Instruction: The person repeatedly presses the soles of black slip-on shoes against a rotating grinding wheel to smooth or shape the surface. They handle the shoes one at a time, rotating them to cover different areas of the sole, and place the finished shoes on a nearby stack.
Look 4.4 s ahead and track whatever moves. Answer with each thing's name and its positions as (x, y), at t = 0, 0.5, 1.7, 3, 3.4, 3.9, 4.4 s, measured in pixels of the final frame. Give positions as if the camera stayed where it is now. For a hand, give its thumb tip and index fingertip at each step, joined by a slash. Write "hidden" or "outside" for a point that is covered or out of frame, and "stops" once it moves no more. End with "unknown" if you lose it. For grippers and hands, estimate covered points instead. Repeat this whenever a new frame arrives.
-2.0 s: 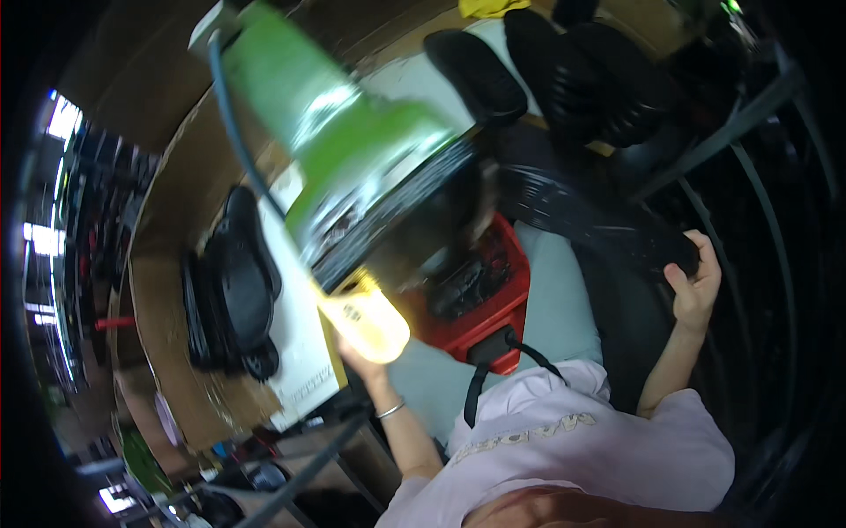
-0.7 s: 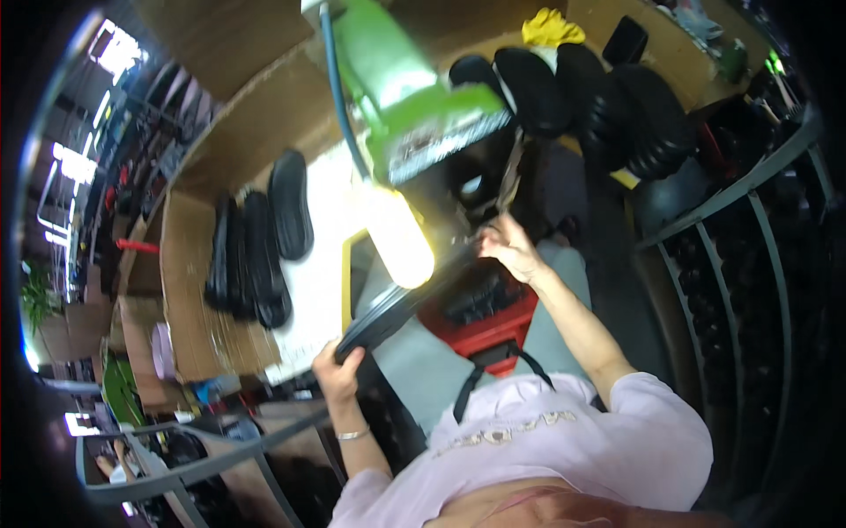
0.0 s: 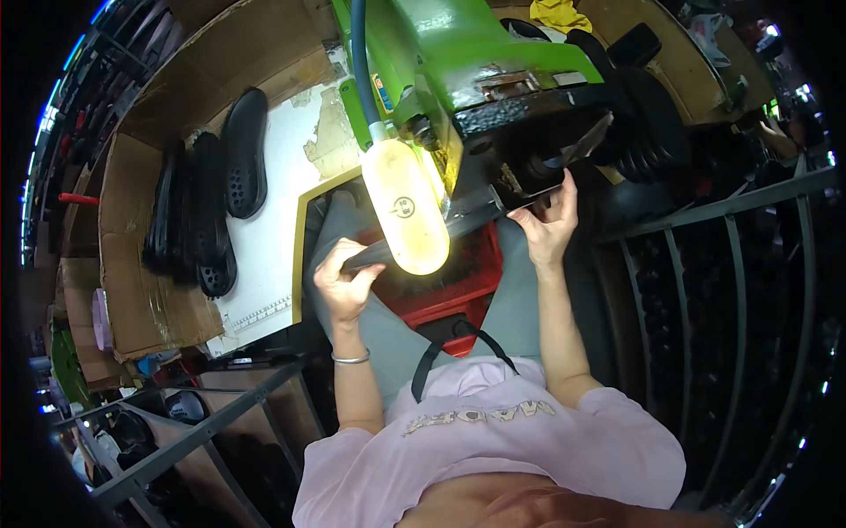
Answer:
black rubber shoe sole: (456, 222) (400, 251) (502, 217) (452, 219) (470, 232) (494, 224) (471, 226)
left hand: (384, 262)/(369, 254) (347, 280)/(336, 273) (431, 251)/(407, 230) (442, 230)/(429, 219) (435, 229)/(421, 222) (456, 229)/(415, 213) (372, 252)/(361, 242)
right hand: (508, 212)/(552, 165) (466, 233)/(493, 198) (571, 191)/(594, 182) (465, 215)/(468, 193) (507, 235)/(517, 219) (535, 230)/(550, 216) (542, 217)/(571, 191)

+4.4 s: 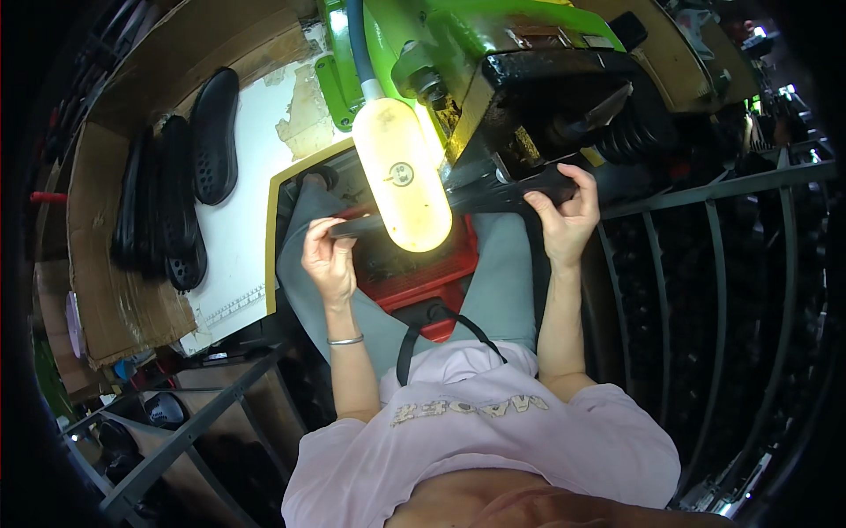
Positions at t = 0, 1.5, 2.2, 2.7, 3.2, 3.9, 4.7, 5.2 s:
black rubber shoe sole: (459, 202) (504, 25) (523, 11) stops
black rubber shoe sole: (214, 136) (272, 286) (466, 193) (379, 227) (393, 211) (394, 213) (443, 193) (459, 198)
left hand: (348, 232)/(337, 222) (286, 340)/(264, 336) (402, 241)/(380, 214) (320, 275)/(301, 260) (364, 237)/(342, 222) (366, 243)/(345, 219) (436, 205)/(422, 194) (455, 201)/(443, 193)
right hand: (527, 195)/(557, 169) (458, 99)/(466, 76) (527, 175)/(561, 141) (464, 195)/(498, 149) (485, 187)/(507, 164) (500, 171)/(515, 144) (455, 198)/(459, 178) (455, 228)/(445, 212)

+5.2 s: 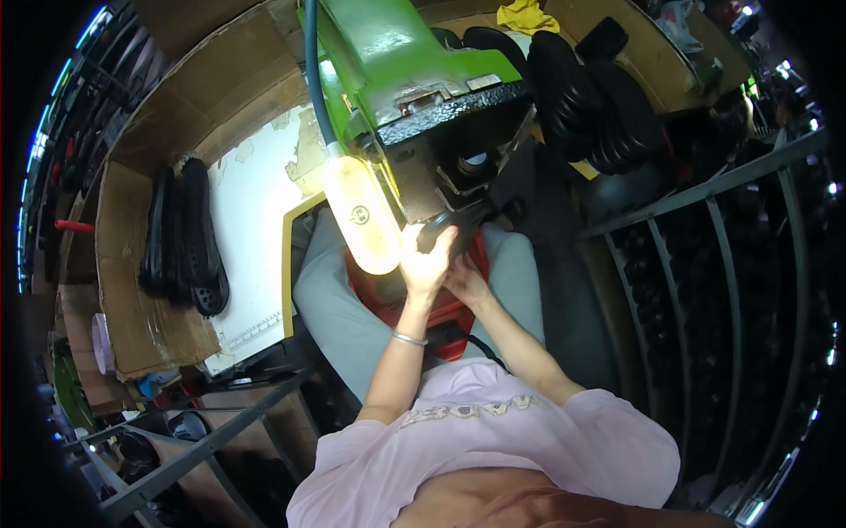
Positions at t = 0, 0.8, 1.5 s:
black rubber shoe sole: (456, 224) (468, 217) (435, 232)
left hand: (449, 228)/(437, 221) (385, 253)/(373, 248) (379, 265)/(367, 251)
right hand: (460, 253)/(451, 238) (534, 209)/(558, 174) (442, 235)/(457, 206)

